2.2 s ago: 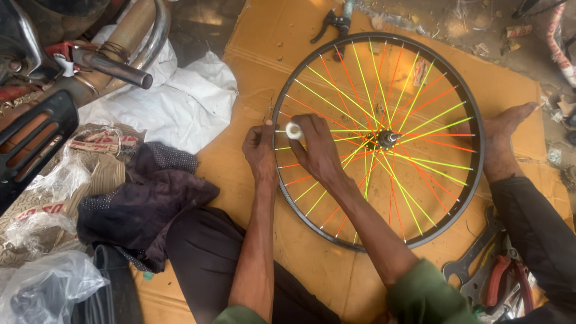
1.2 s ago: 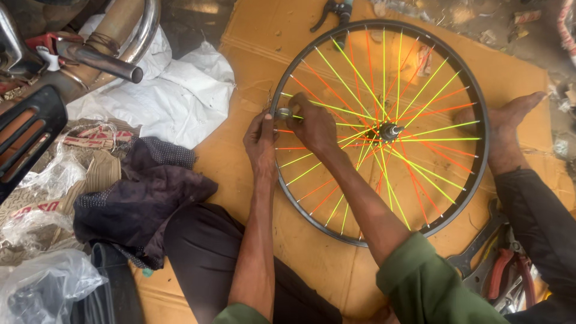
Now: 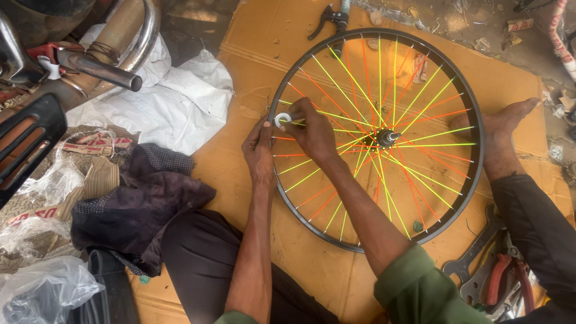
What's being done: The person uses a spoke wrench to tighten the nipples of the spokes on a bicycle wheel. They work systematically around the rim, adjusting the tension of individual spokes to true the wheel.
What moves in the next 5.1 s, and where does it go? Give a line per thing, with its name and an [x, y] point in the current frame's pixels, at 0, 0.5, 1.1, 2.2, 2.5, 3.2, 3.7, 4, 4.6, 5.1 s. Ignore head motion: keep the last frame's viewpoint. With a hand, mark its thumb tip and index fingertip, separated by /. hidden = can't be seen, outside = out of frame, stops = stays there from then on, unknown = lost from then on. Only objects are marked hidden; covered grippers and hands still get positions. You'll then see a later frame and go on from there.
round silver spoke wrench: [283, 120] [282, 119] [282, 121] [280, 136] [286, 151] [282, 143] [281, 145] [281, 146] [282, 143] [283, 114]
left hand: [267, 124]/[271, 117] [268, 123]/[270, 117] [266, 125]/[271, 120] [263, 122]/[265, 142] [262, 120]/[266, 140] [265, 119]/[271, 131] [266, 121]/[270, 129] [266, 121]/[271, 129] [267, 118]/[272, 127] [267, 121]/[274, 116]
right hand: [282, 125]/[294, 113] [282, 126]/[293, 113] [279, 129]/[285, 119] [278, 145]/[284, 136] [289, 164]/[287, 146] [280, 155]/[272, 132] [279, 150]/[269, 138] [282, 155]/[282, 146] [280, 148]/[291, 140] [283, 115]/[294, 117]

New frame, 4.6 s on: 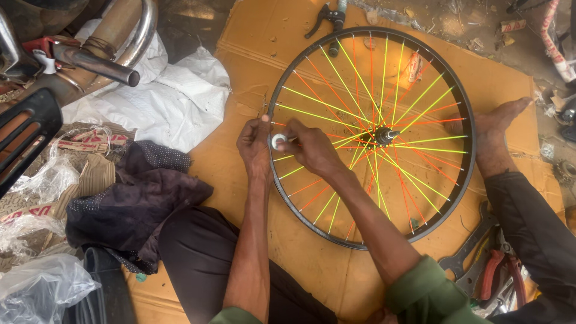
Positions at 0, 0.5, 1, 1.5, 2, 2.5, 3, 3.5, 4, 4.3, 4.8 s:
round silver spoke wrench: [279, 141] [280, 112] [279, 115] [281, 114] [281, 113] [279, 114] [281, 130] stops
right hand: [277, 146]/[288, 138] [280, 113]/[291, 115] [279, 116]/[286, 112] [276, 129]/[287, 111] [278, 117]/[287, 115] [277, 118]/[289, 116] [286, 138]/[282, 120] [275, 137]/[282, 122] [278, 136]/[292, 121] [276, 145]/[288, 128] [275, 139]/[282, 132]

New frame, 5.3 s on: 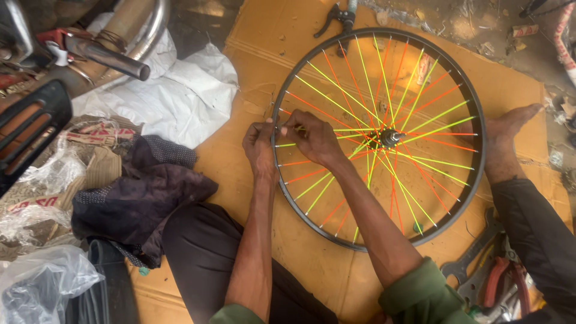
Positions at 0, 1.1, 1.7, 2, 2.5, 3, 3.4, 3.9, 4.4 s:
round silver spoke wrench: [283, 130] [283, 127] [291, 127] [295, 146] [282, 145] stops
right hand: [280, 130]/[289, 128] [284, 112]/[295, 125] [291, 138]/[290, 127] [294, 152]/[292, 140] [286, 148]/[287, 142] [287, 150]/[296, 137] [282, 154]/[284, 140] [280, 150]/[289, 141] [291, 156]/[285, 145]

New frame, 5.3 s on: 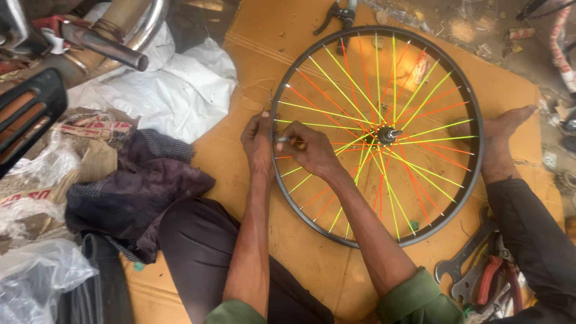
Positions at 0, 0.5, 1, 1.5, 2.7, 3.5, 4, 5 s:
round silver spoke wrench: [282, 140] [281, 140] [281, 142] [283, 141] [277, 145] [289, 125] [283, 121] [280, 122]
right hand: [276, 146]/[285, 140] [279, 148]/[292, 135] [283, 147]/[295, 133] [283, 143]/[295, 133] [273, 146]/[283, 144] [286, 133]/[289, 119] [283, 129]/[289, 125] [273, 133]/[284, 121]

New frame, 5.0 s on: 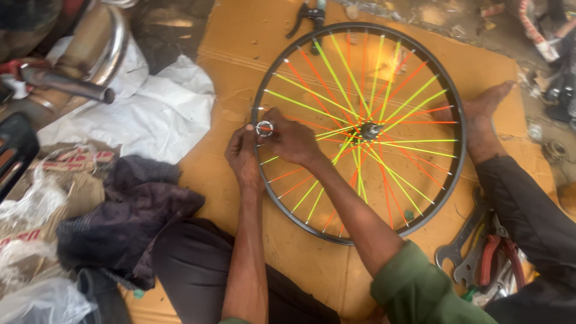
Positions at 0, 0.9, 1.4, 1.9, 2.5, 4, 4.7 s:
round silver spoke wrench: [265, 129] [267, 128] [264, 127] [267, 143] stops
left hand: [249, 127]/[255, 127] [251, 125]/[258, 127] [250, 127]/[257, 126] [246, 123]/[247, 148] stops
right hand: [259, 141]/[269, 127] [263, 134]/[271, 130] [264, 136]/[272, 132] [269, 154]/[263, 135] [271, 149]/[276, 140] [266, 148]/[277, 130] [266, 151]/[274, 142]

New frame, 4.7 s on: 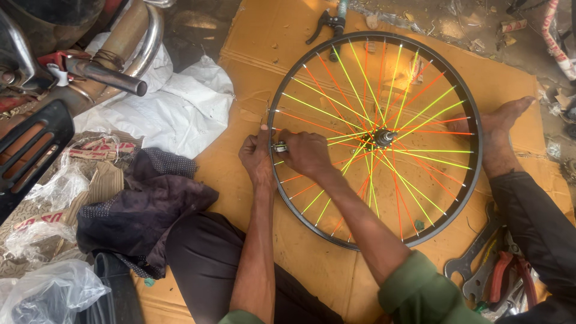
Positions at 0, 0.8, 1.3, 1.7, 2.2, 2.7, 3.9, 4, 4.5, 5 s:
round silver spoke wrench: [280, 148] [290, 151] [281, 161] [281, 141] [282, 130] stops
left hand: [262, 127]/[264, 148] [263, 125]/[264, 148] [262, 124]/[263, 146] [265, 124]/[270, 125] stops
right hand: [279, 153]/[287, 144] [293, 164]/[290, 141] [277, 170]/[276, 159] [284, 145]/[276, 132] [281, 136]/[288, 129] [279, 143]/[286, 131] [276, 138]/[289, 132] [278, 129]/[290, 126] [274, 142]/[283, 132] [280, 131]/[292, 124]

